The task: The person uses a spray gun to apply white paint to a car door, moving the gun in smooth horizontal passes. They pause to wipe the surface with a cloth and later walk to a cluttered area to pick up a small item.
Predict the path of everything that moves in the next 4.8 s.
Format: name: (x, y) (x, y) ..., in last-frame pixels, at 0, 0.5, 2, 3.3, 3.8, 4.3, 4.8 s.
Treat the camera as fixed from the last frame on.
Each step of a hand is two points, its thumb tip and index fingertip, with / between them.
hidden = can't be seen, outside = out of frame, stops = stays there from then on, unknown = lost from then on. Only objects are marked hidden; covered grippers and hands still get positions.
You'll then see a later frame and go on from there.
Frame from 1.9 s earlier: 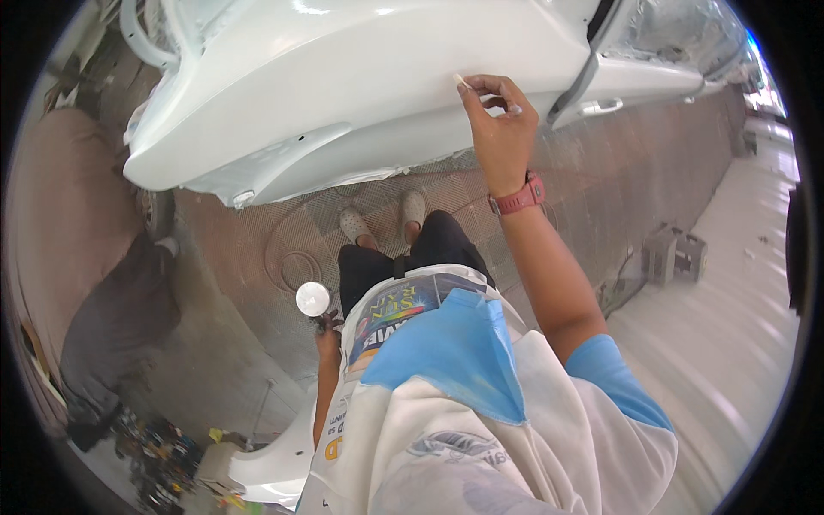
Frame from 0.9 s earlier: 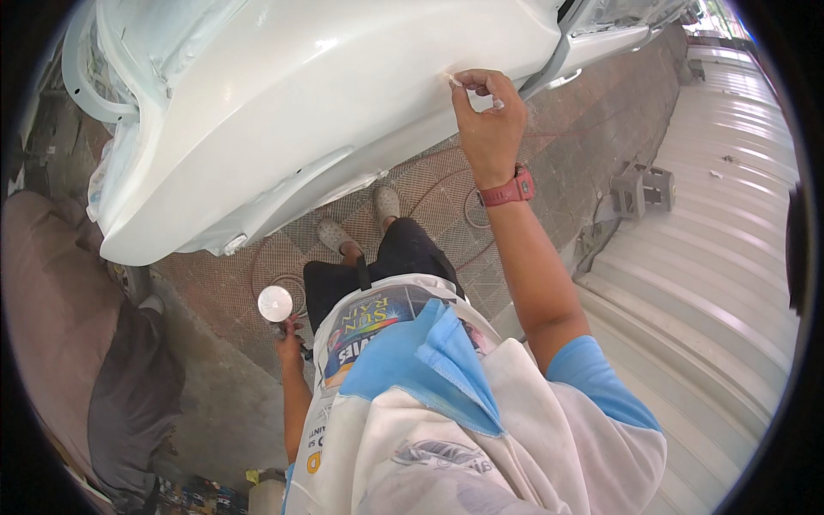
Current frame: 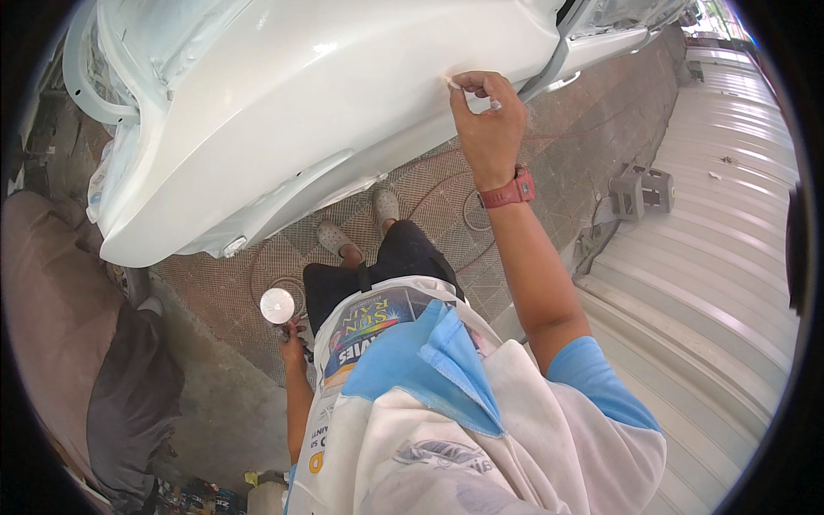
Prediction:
spray gun with paint cup: (281, 322) (281, 322) (318, 349) (226, 400) (144, 379) (69, 312) (172, 432)
round white paint cup lid: (277, 305) (277, 306) (307, 333) (217, 388) (137, 362) (70, 288) (210, 494)
small white cigarette-like stick: (455, 85) (455, 86) hidden hidden hidden (108, 340) hidden
red air hose: (281, 276) (281, 276) (276, 309) (225, 357) (256, 328) (160, 378) (134, 382)
left hand: (290, 319)/(297, 318) (290, 319)/(298, 318) (323, 349)/(333, 347) (230, 399)/(237, 401) (148, 375)/(154, 377) (69, 344)/(79, 300) (121, 419)/(178, 410)
right hand: (457, 88)/(460, 81) (458, 92)/(461, 82) (630, 5)/(636, 9) (131, 61)/(133, 64) (151, 54)/(155, 52) (90, 328)/(96, 314) (158, 412)/(171, 399)

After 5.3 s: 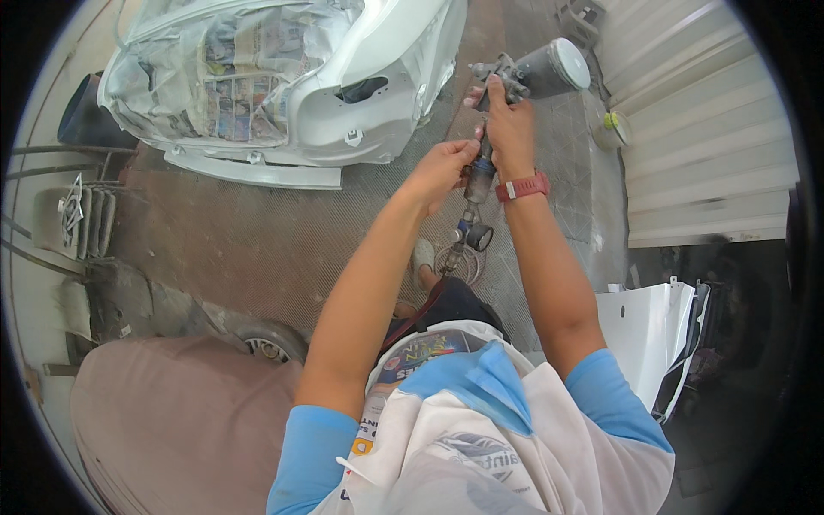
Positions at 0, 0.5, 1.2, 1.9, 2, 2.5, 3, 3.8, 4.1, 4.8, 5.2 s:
spray gun with paint cup: (509, 84) (424, 47) (367, 141) (343, 268) (347, 270) (360, 267) (348, 266) (319, 266) (294, 268) (349, 205) (373, 207)
round white paint cup lid: (572, 64) (482, 1) (402, 94) (356, 255) (364, 253) (423, 189) (364, 249) (334, 240) (291, 245) (352, 200) (388, 205)
small white cigarette-like stick: hidden hidden hidden hidden hidden (469, 175) hidden hidden (599, 136) (589, 303) (578, 344)
red air hose: (461, 264) (472, 263) (494, 163) (475, 175) (474, 175) (448, 260) (479, 165) (502, 165) (515, 161) (526, 167) (512, 213)
left hand: (476, 142)/(486, 156) (411, 129)/(423, 136) (355, 209)/(354, 190) (354, 282)/(351, 279) (359, 281)/(351, 276) (362, 282)/(352, 274) (356, 281)/(348, 273) (329, 273)/(331, 281) (304, 269)/(311, 277) (352, 233)/(352, 230) (369, 215)/(364, 218)
right hand: (492, 78)/(479, 84) (403, 51)/(392, 67) (349, 165)/(357, 135) (377, 277)/(347, 235) (383, 280)/(354, 237) (429, 219)/(417, 168) (380, 265)/(356, 247) (341, 251)/(323, 228) (530, 170)/(516, 105) (700, 152)/(693, 125) (571, 323)/(567, 314)

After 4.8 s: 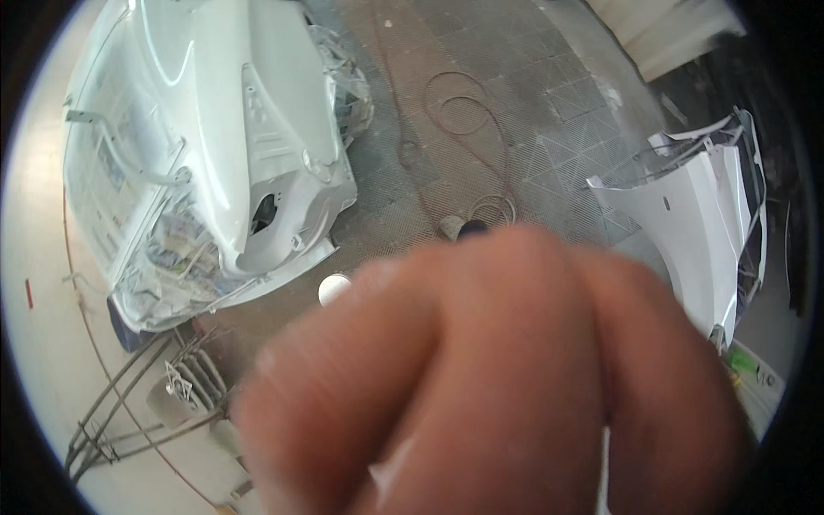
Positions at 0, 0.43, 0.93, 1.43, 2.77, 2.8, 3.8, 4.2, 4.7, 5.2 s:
spray gun with paint cup: (335, 295) (359, 271) (400, 255) (521, 283) (643, 398) (641, 398) (668, 430) (652, 448) (656, 465) (648, 480)
round white paint cup lid: (335, 288) (370, 259) (411, 241) (535, 275) (644, 402) (641, 402) (668, 430) (653, 448) (657, 464) (648, 480)
small white cigarette-like stick: (519, 381) (572, 360) hidden hidden hidden hidden (583, 482) (599, 501) hidden hidden
red air hose: (466, 122) (487, 175) (529, 243) (567, 252) hidden hidden hidden hidden hidden hidden
left hand: (351, 315)/(352, 309) (360, 280)/(360, 283) (410, 264)/(408, 264) (524, 294)/(513, 288) (636, 408)/(640, 392) (634, 410)/(638, 393) (667, 434)/(665, 428) (651, 451)/(649, 448) (654, 468)/(652, 465) (646, 482)/(645, 481)
right hand: (355, 502)/(302, 488) (556, 341)/(553, 326) (511, 383)/(509, 381) (572, 404)/(572, 401) (636, 436)/(636, 432) (637, 437)/(637, 433) (586, 480)/(582, 480) (602, 501)/(598, 500) (585, 503)/(583, 503) (586, 511)/(585, 510)

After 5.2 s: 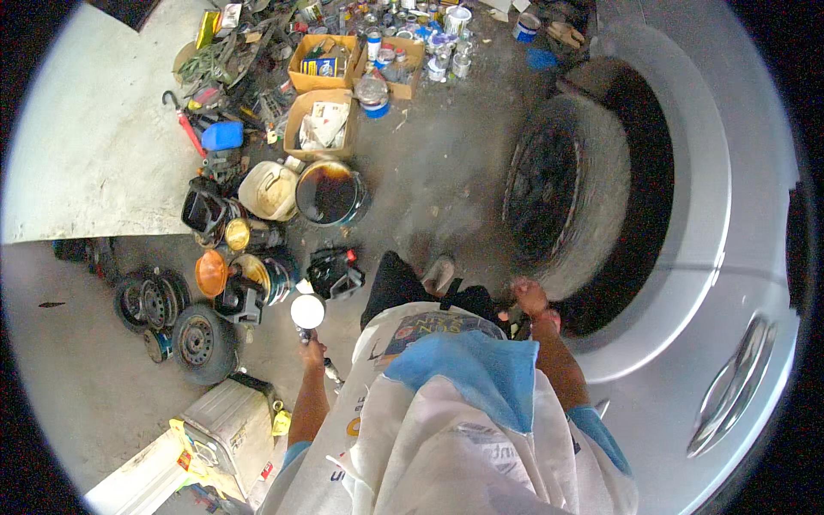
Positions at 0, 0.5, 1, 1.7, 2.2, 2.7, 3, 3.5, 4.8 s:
spray gun with paint cup: (306, 327) (353, 206) (384, 99) (443, 34) outside (499, 8) (503, 50) (488, 81) (490, 97)
round white paint cup lid: (306, 312) (360, 186) (391, 85) (456, 23) outside outside (492, 38) (476, 73) (481, 91)
red air hose: hidden hidden hidden hidden (515, 15) (515, 30) (522, 63) (510, 106) (514, 121)
left hand: (312, 328)/(316, 336) (358, 205)/(353, 208) (386, 99)/(382, 103) (448, 36)/(436, 43) outside (503, 5)/(498, 11) (507, 49)/(500, 56) (486, 77)/(490, 81) (491, 92)/(493, 97)
right hand: (516, 285)/(516, 285) (515, 139)/(518, 138) (529, 50)/(532, 53) (539, 1)/(542, 3) outside outside (492, 9)/(488, 12) (473, 14)/(468, 18) (477, 15)/(470, 18)

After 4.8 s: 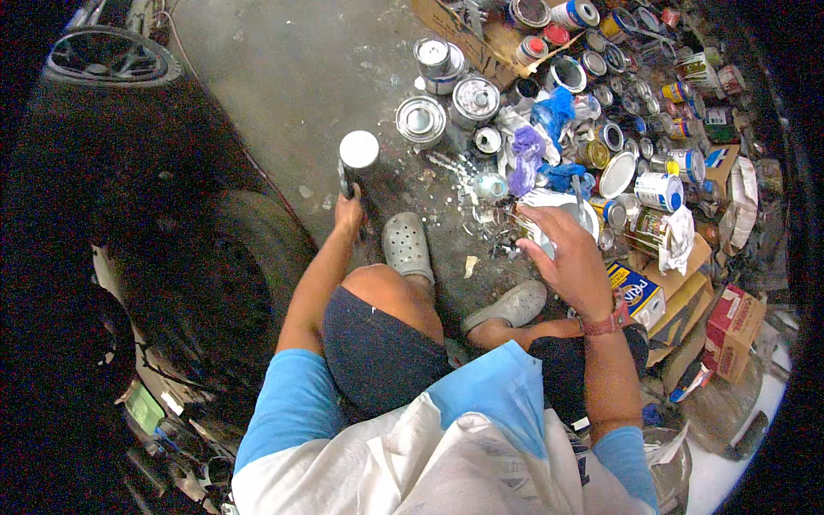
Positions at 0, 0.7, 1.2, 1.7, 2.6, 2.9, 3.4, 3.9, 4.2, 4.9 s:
spray gun with paint cup: (350, 174) (368, 149) (374, 157) stops
round white paint cup lid: (358, 148) (378, 122) stops
small white cigarette-like stick: (528, 225) (519, 213) hidden hidden (620, 382) (608, 413) (601, 432) (608, 379) hidden hidden
small metal tin: hidden (576, 307) (576, 307) (576, 307) (576, 307) (576, 307) (576, 307) (576, 307) (579, 299) (638, 351)
left hand: (357, 181)/(356, 189) (376, 162)/(360, 166) (358, 159)/(326, 150) (365, 133)/(350, 120) (320, 269)/(317, 240) (321, 262)/(314, 229) (633, 509)/(681, 462) (597, 339)/(613, 307) (591, 350)/(617, 293) (514, 332)/(527, 306)
right hand: (525, 245)/(525, 208) (522, 231)/(522, 201) (576, 320)/(566, 283) outside (617, 367)/(626, 360) (614, 401)/(617, 393) (612, 418)/(610, 410) (610, 375)/(610, 368) (574, 293)/(593, 304) (590, 322)/(609, 325)

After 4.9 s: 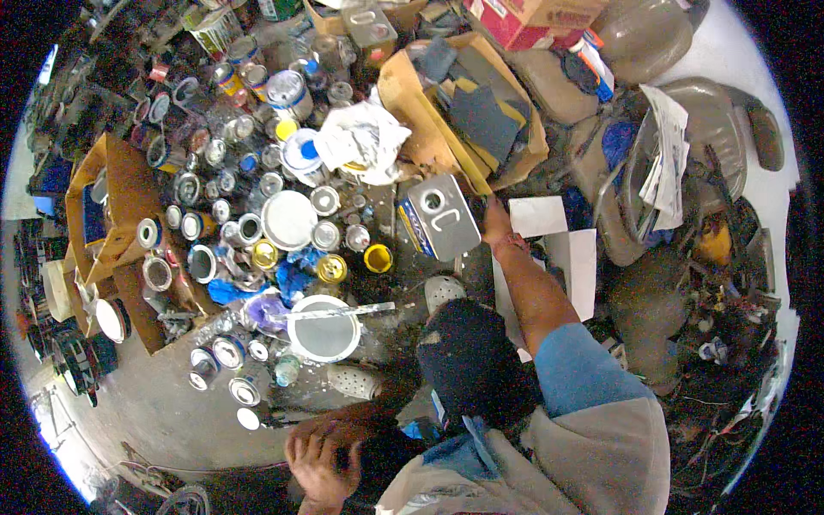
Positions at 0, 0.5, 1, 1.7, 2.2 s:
small metal tin: (498, 210) (565, 160) hidden hidden hidden
left hand: (356, 447)/(338, 434) (484, 432)/(472, 401) (635, 331)/(621, 291) (602, 232)/(565, 195) outside
right hand: (473, 224)/(486, 195) (557, 160)/(568, 136) outside (525, 4)/(519, 0) outside

